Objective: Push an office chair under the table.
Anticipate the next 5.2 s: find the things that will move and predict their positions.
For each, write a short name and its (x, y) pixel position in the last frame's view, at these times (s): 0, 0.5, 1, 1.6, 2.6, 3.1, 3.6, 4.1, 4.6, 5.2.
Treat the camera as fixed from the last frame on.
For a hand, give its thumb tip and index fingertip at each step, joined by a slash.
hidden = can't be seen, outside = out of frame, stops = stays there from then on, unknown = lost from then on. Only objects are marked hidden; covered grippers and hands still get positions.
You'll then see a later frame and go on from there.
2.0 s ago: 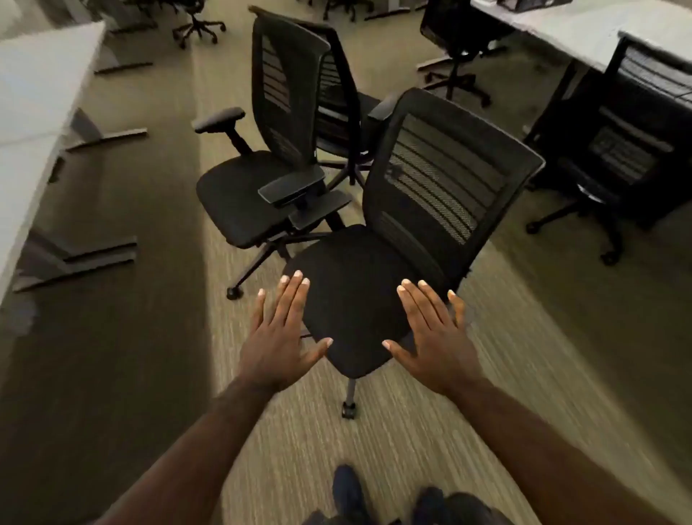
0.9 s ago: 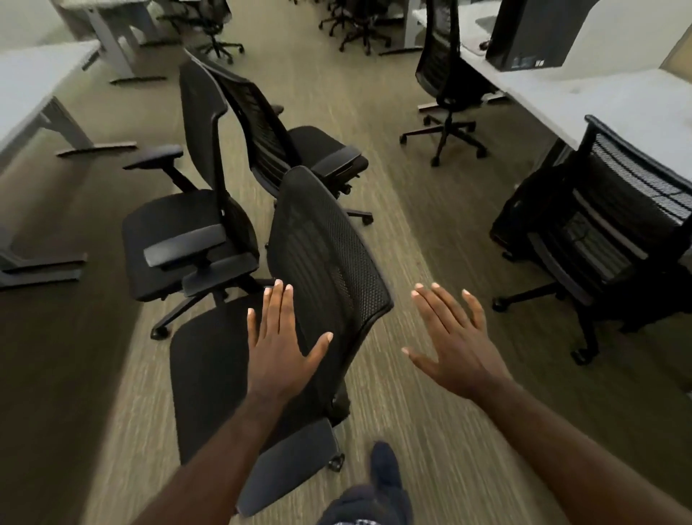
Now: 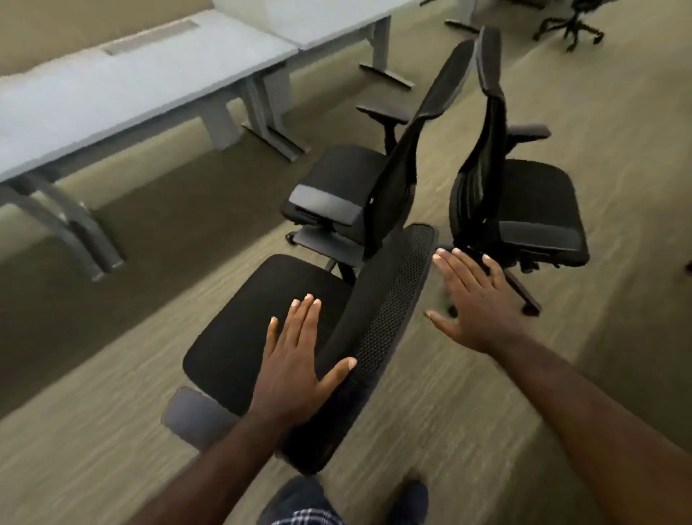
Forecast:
black mesh-back office chair: (314, 346) (314, 346) (305, 342) (269, 339) (148, 306) (84, 292) outside outside outside outside
left hand: (351, 354)/(314, 297) (392, 376)/(325, 336) (378, 370)/(330, 367) (295, 376)/(253, 374) (90, 306)/(58, 330) (13, 270)/outside outside outside outside outside
right hand: (429, 315)/(441, 257) (411, 306)/(385, 251) (398, 293)/(381, 260) (329, 298)/(319, 268) (163, 250)/(162, 228) (76, 219)/(83, 205) outside outside outside outside

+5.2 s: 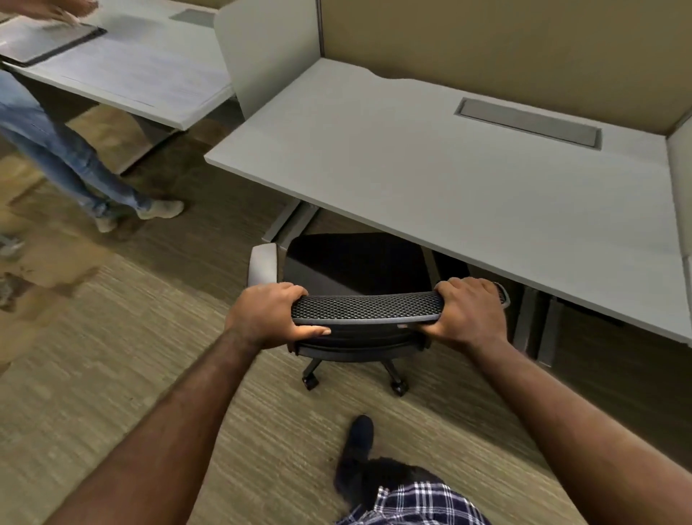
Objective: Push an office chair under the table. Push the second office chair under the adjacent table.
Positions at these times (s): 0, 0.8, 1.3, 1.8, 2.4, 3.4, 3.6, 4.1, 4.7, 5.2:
black mesh-back office chair: (360, 303) (285, 224) (252, 215) (249, 217) (314, 236) stops
left hand: (329, 329)/(305, 295) (240, 230)/(240, 210) (205, 209)/(218, 190) (209, 209)/(231, 189) (374, 373)/(418, 325) outside outside unknown
right hand: (404, 323)/(437, 302) (296, 235)/(346, 235) (249, 224)/(303, 234) (270, 229)/(330, 222) (431, 443)/(505, 434) unknown

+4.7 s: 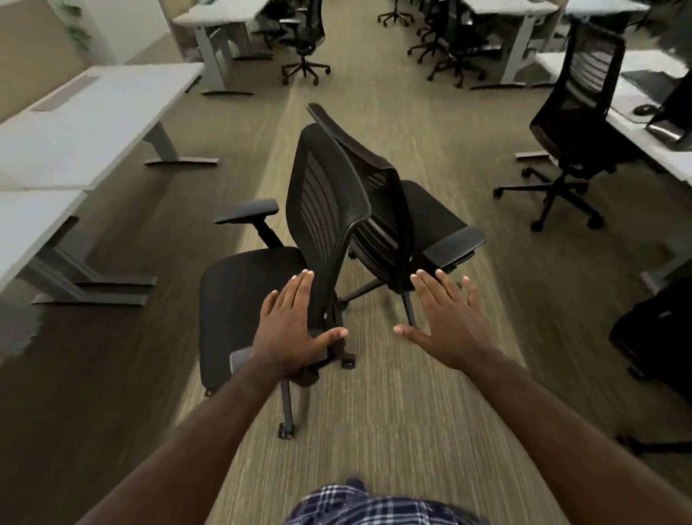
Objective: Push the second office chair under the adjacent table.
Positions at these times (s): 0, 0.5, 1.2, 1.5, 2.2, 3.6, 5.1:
black mesh-back office chair: (283, 276) (283, 276) (283, 276) (283, 276) (276, 291) (242, 290) (73, 404)
left hand: (346, 323)/(310, 266) (384, 219)/(333, 189) (383, 177)/(333, 159) (370, 185)/(322, 174) (358, 174)/(334, 200) (282, 192)/(267, 222) (19, 344)/outside
right hand: (398, 319)/(417, 267) (408, 203)/(403, 168) (368, 154)/(338, 122) (357, 156)/(314, 134) (349, 158)/(315, 163) (281, 173)/(259, 181) (45, 288)/(39, 287)

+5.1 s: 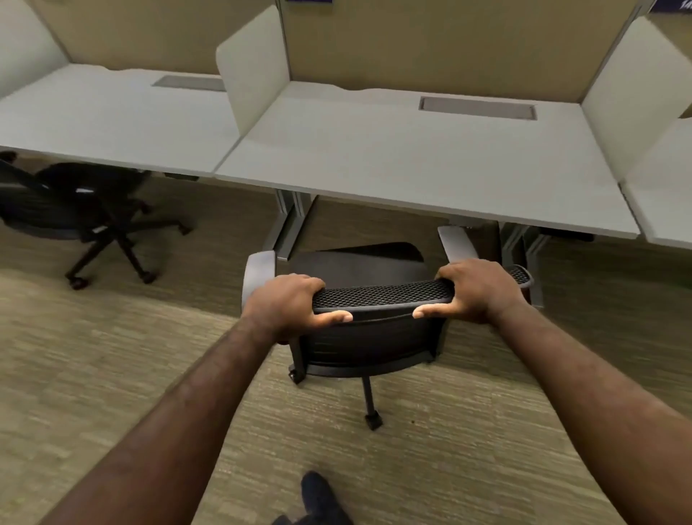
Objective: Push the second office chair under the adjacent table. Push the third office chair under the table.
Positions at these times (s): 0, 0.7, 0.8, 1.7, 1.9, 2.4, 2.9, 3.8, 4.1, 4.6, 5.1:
black mesh-back office chair: (365, 308) (330, 259) (329, 254) (319, 247) (316, 249) (465, 281) stops
left hand: (350, 315)/(320, 296) (274, 218)/(265, 208) (271, 207)/(264, 200) (235, 176)/(244, 170) (229, 176)/(242, 168) (293, 208)/(319, 178) (427, 371)/(484, 327) outside outside outside outside
right hand: (417, 314)/(439, 288) (317, 216)/(356, 215) (313, 207)/(353, 207) (285, 171)/(322, 183) (285, 177)/(322, 184) (332, 213)/(383, 206) (503, 433)/(599, 440) unknown

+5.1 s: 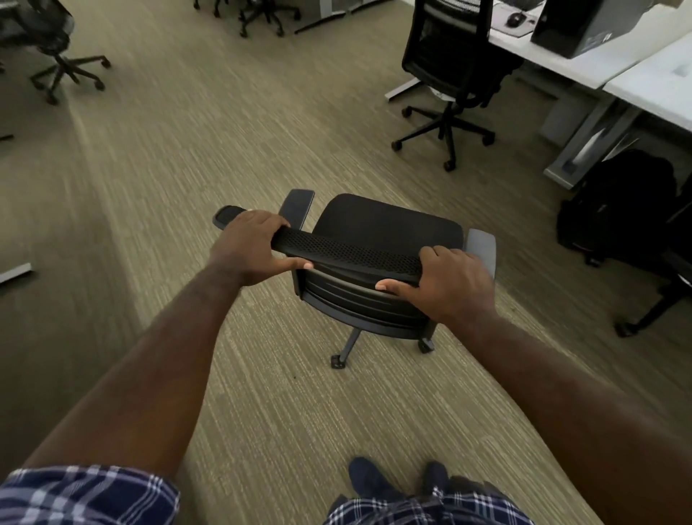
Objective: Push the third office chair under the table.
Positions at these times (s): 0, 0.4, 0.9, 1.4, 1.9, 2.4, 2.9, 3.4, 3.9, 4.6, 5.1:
black mesh-back office chair: (376, 271) (370, 270) (349, 258) (293, 256) (202, 256) (118, 258) (19, 262) outside outside outside outside
left hand: (312, 265)/(286, 231) (321, 270)/(283, 249) (314, 260)/(269, 251) (255, 261)/(211, 263) (149, 251)/(108, 269) (52, 248)/(11, 273) outside outside outside outside outside
right hand: (378, 282)/(424, 271) (390, 273)/(427, 258) (384, 248)/(409, 226) (319, 227)/(336, 203) (208, 210)/(234, 189) (98, 196)/(121, 179) outside/(10, 180) outside outside outside outside

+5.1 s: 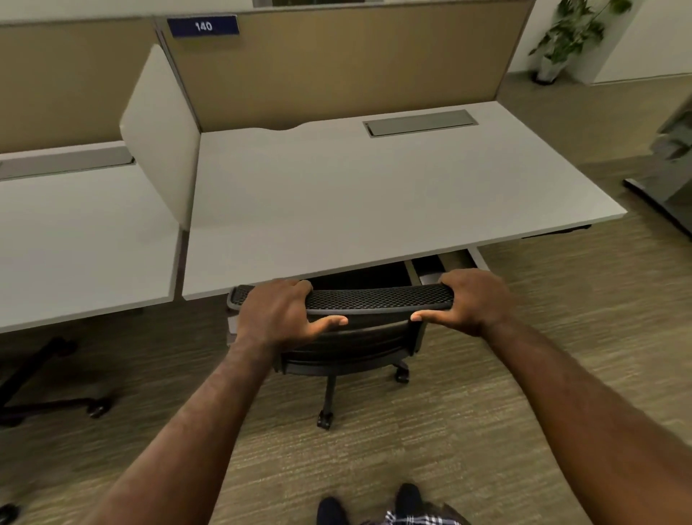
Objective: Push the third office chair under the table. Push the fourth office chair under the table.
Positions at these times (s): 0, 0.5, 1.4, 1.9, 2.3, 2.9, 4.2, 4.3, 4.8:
black mesh-back office chair: (351, 323) (396, 296) (462, 250) (467, 248) (474, 256) (443, 272) hidden hidden hidden
left hand: (345, 317)/(307, 301) (400, 289)/(355, 281) (462, 240)/(415, 243) (469, 239)/(420, 239) (467, 248)/(420, 228) (279, 374)/(214, 350) outside outside outside
right hand: (411, 316)/(445, 300) (457, 289)/(481, 274) (512, 234)/(520, 222) (519, 232)/(523, 220) (504, 239)/(502, 213) (320, 343)/(306, 286) outside outside outside

